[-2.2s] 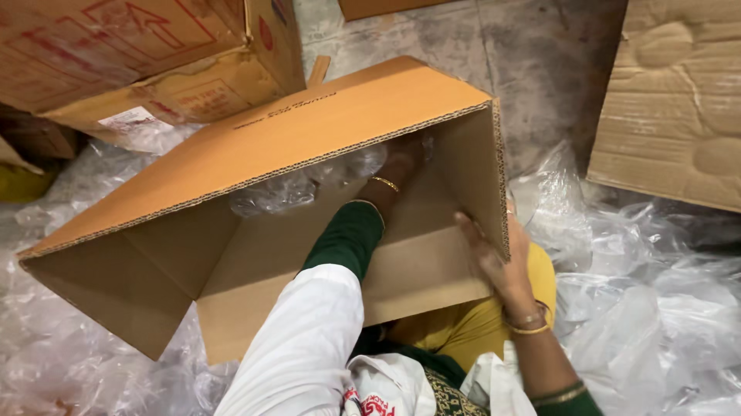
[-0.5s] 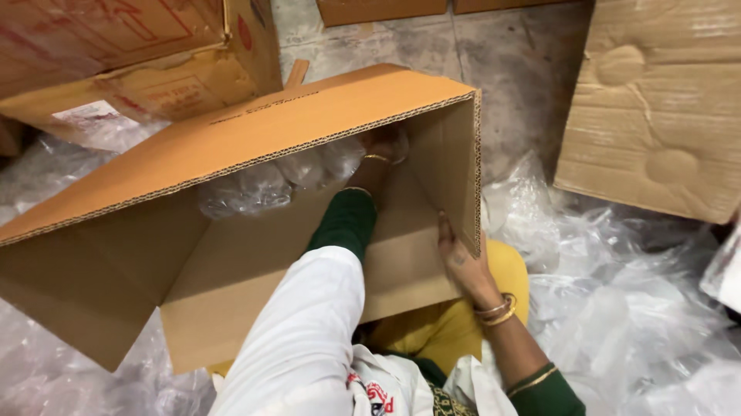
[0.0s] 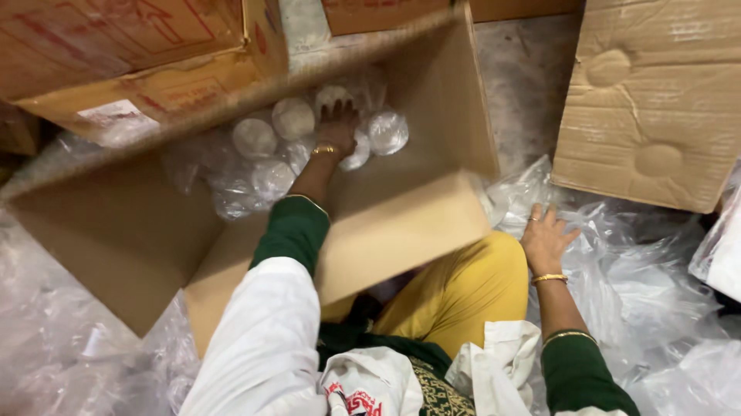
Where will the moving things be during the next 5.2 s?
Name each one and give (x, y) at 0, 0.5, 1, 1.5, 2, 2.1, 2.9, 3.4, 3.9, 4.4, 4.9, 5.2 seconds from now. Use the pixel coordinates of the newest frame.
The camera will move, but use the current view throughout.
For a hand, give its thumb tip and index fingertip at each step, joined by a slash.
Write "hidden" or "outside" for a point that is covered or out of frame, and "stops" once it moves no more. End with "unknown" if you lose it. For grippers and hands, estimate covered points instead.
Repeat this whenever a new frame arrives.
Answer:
open orange cardboard box: (289, 168) (286, 207) (286, 207) (303, 203) (321, 200) (327, 199) (321, 193) (302, 188) (299, 183) (301, 174) (297, 209) (297, 209)
bagged clear round container: (521, 202) (528, 215) (520, 266) (377, 157) hidden hidden hidden (384, 98) (382, 93) (381, 88) hidden hidden
left hand: (364, 135)/(371, 103) (418, 181)/(422, 150) (482, 275)/(509, 185) (393, 263)/(364, 204) (356, 283)/(349, 243) (355, 287)/(346, 248) (369, 184)/(371, 166) (406, 108)/(398, 105) (399, 106)/(396, 103) (399, 108)/(398, 105) (383, 185)/(393, 166) (199, 295)/(193, 289)
right hand: (522, 218)/(537, 195) (504, 212)/(535, 187) (463, 268)/(514, 231) (394, 175)/(387, 140) (388, 141)/(386, 118) (389, 140)/(386, 119) (426, 218)/(432, 211) (443, 209)/(453, 199) (448, 220)/(447, 209) (449, 211)/(457, 222) (528, 239)/(549, 226) (544, 267)/(588, 229)

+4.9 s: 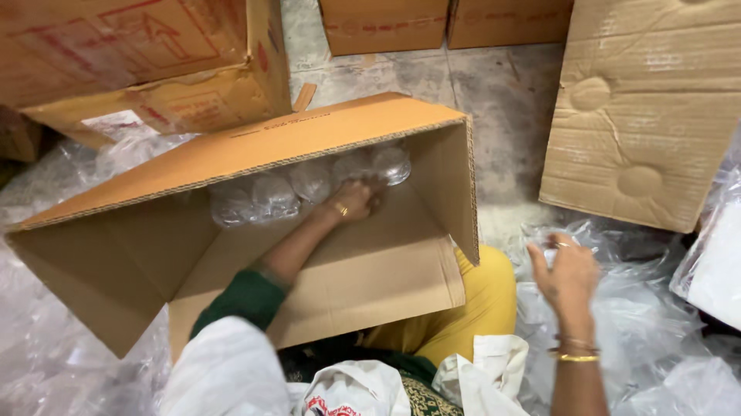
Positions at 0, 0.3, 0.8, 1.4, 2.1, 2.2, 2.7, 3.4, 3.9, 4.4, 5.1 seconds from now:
bagged clear round container: (567, 254) (567, 254) (599, 191) (324, 214) (164, 253) stops
bagged clear round container: hidden hidden (159, 308) (108, 332) (136, 366) (195, 336) (341, 189) (314, 194) (282, 202) (282, 202) hidden
bagged clear round container: hidden hidden hidden hidden outside outside (313, 286) (260, 247) (352, 183) (336, 185) hidden
bagged clear round container: hidden hidden (190, 363) (190, 363) (190, 363) (190, 363) (190, 363) (190, 363) (190, 363) (236, 339) (284, 217)
left hand: (378, 200)/(388, 181) (191, 303)/(186, 296) (200, 324)/(138, 314) (128, 344)/(61, 355) outside (144, 398)/(132, 357) (266, 290)/(292, 261) (282, 291)/(234, 266) (171, 337)/(129, 344) (274, 341)/(237, 306) (195, 342)/(116, 340)
right hand: (519, 255)/(539, 243) (536, 285)/(578, 247) (567, 199)/(600, 178) (337, 194)/(329, 167) (231, 331)/(183, 270) (218, 378)/(160, 319) (342, 188)/(338, 176) (304, 226)/(292, 196) (357, 183)/(358, 141) (351, 204)/(350, 174) (307, 259)/(308, 205)

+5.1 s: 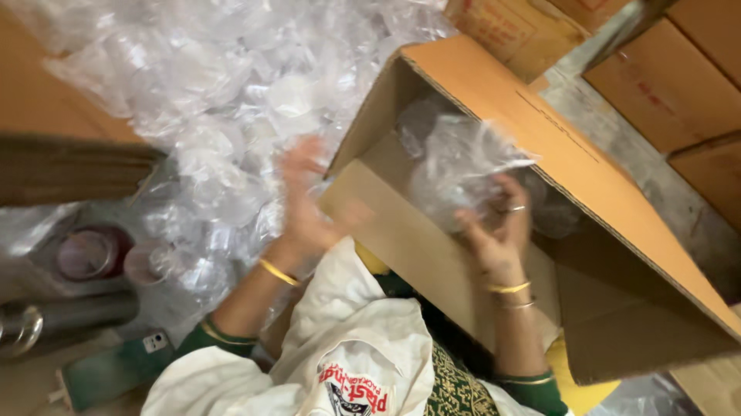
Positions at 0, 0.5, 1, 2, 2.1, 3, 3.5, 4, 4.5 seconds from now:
open orange cardboard box: (515, 202) (515, 202) (515, 202) (515, 202) (515, 202) (515, 202) (515, 202) (532, 187) (559, 200)
bagged clear round container: (463, 168) (526, 206) hidden hidden hidden hidden hidden hidden hidden
bagged clear round container: hidden (298, 149) (299, 197) (521, 206) (524, 208) hidden hidden hidden hidden
bagged clear round container: hidden (210, 142) (210, 142) (213, 150) (214, 154) (336, 164) (431, 168) (451, 114) (469, 133)
left hand: (359, 203)/(327, 150) (328, 137)/(304, 123) (296, 200)/(285, 168) (254, 173)/(210, 134) (255, 187)/(216, 150) (356, 191)/(298, 161) (405, 194)/(371, 149) (373, 176)/(376, 153) (340, 100)/(310, 68)
right hand: (461, 218)/(500, 180) (526, 200)/(557, 183) (414, 270)/(453, 192) (520, 219)/(557, 196) (518, 219)/(556, 196) (453, 167)/(497, 121) (452, 198)/(458, 164) (461, 91)/(475, 82) (448, 129)/(478, 101)

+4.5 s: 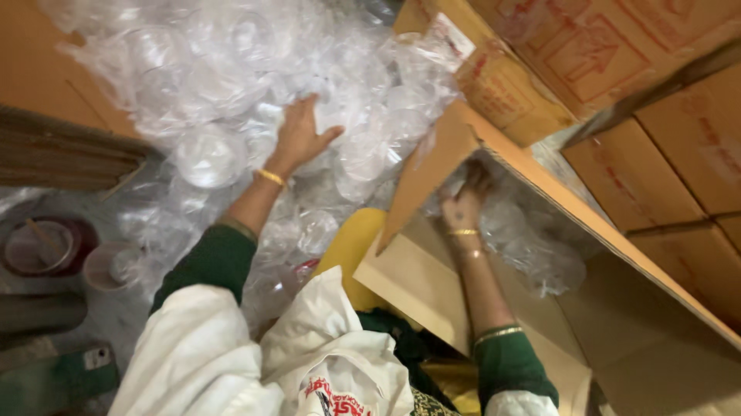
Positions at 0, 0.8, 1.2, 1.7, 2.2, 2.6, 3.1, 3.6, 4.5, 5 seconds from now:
bagged clear round container: (307, 116) (339, 174) (500, 230) (496, 174) hidden hidden hidden hidden hidden hidden
bagged clear round container: hidden hidden hidden (305, 160) (298, 150) (300, 151) (342, 213) (501, 257) (503, 247) (494, 244)
left hand: (343, 133)/(320, 97) (355, 223)/(300, 180) (373, 175)/(353, 132) (327, 214)/(348, 165) (323, 199)/(306, 164) (321, 185)/(295, 145) (333, 240)/(276, 181) (306, 204)/(297, 168) (312, 244)/(301, 193) (306, 232)/(292, 178)
right hand: (441, 177)/(471, 157) (409, 304)/(466, 243) (493, 249)/(525, 231) (474, 163)/(513, 148) (446, 193)/(488, 169) (417, 336)/(444, 273) (388, 315)/(410, 264) (514, 239)/(556, 225) (514, 205)/(550, 193) (500, 249)/(525, 232)

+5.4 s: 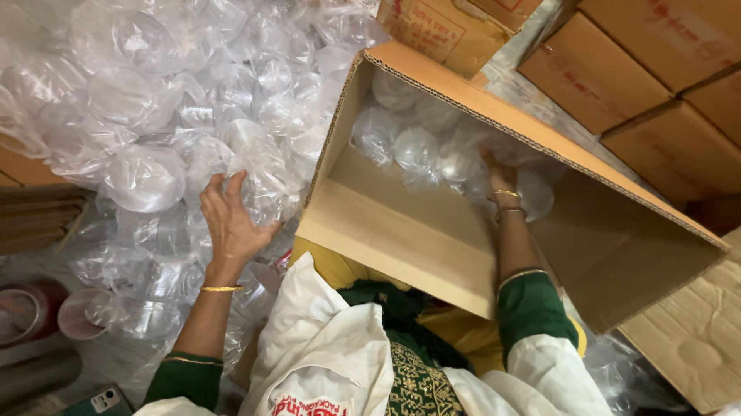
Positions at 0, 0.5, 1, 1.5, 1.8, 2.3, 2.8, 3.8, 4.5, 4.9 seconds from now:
open orange cardboard box: (486, 185) (486, 185) (486, 185) (486, 185) (471, 190) (484, 186) (484, 186) (451, 188) (453, 187) (445, 189)
bagged clear round container: (261, 187) (258, 185) (237, 176) (474, 206) (508, 211) (499, 190) (501, 185) hidden hidden hidden
bagged clear round container: hidden hidden hidden (220, 223) (220, 223) (230, 209) (237, 200) (509, 211) hidden hidden
left hand: (277, 220)/(242, 172) (274, 218)/(239, 170) (267, 208)/(202, 175) (406, 265)/(403, 213) (391, 270)/(388, 227) (293, 217)/(273, 202) (266, 225)/(232, 187) (402, 284)/(411, 227) (393, 263)/(393, 232) (384, 258)/(386, 232)
right hand: (481, 150)/(504, 132) (474, 141)/(493, 125) (458, 156)/(472, 141) (468, 212)/(476, 193) (518, 179)/(536, 169) (486, 177)/(524, 161) (487, 192)/(500, 176) (481, 197)/(541, 183) (488, 169)/(518, 156) (476, 179)/(503, 167)

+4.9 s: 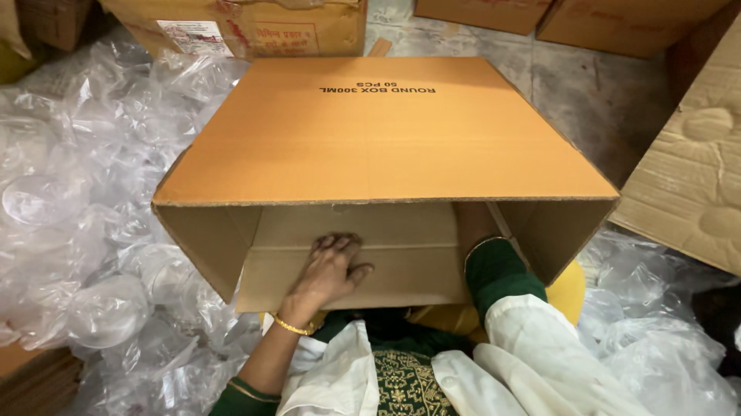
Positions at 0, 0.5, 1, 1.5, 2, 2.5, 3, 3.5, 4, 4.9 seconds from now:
bagged clear round container: hidden hidden (242, 269) (338, 197) (319, 157) (301, 169) (271, 189) stops
bagged clear round container: hidden hidden (186, 281) (186, 281) (206, 257) (330, 215) (369, 155) (309, 185) stops
bagged clear round container: hidden hidden hidden (143, 258) (143, 258) (143, 258) (193, 224) (221, 276) (406, 171) hidden
bagged clear round container: hidden hidden hidden hidden hidden hidden (218, 186) (218, 186) (234, 174) (355, 232)
left hand: (366, 268)/(358, 243) (206, 288)/(192, 285) (270, 284)/(233, 264) (249, 241)/(208, 211) (241, 258)/(191, 252) (267, 253)/(226, 216) (253, 221)/(200, 192) (288, 289)/(215, 275) (263, 181)/(212, 150) (347, 283)/(296, 258)
right hand: (428, 144)/(448, 118) (412, 179)/(423, 150) (390, 228)/(386, 197) (356, 226)/(357, 162) (316, 173)/(330, 123) (352, 229)/(361, 166) (354, 153)/(364, 108) (315, 281)/(311, 212) (419, 153)/(427, 121) (360, 269)/(367, 200)

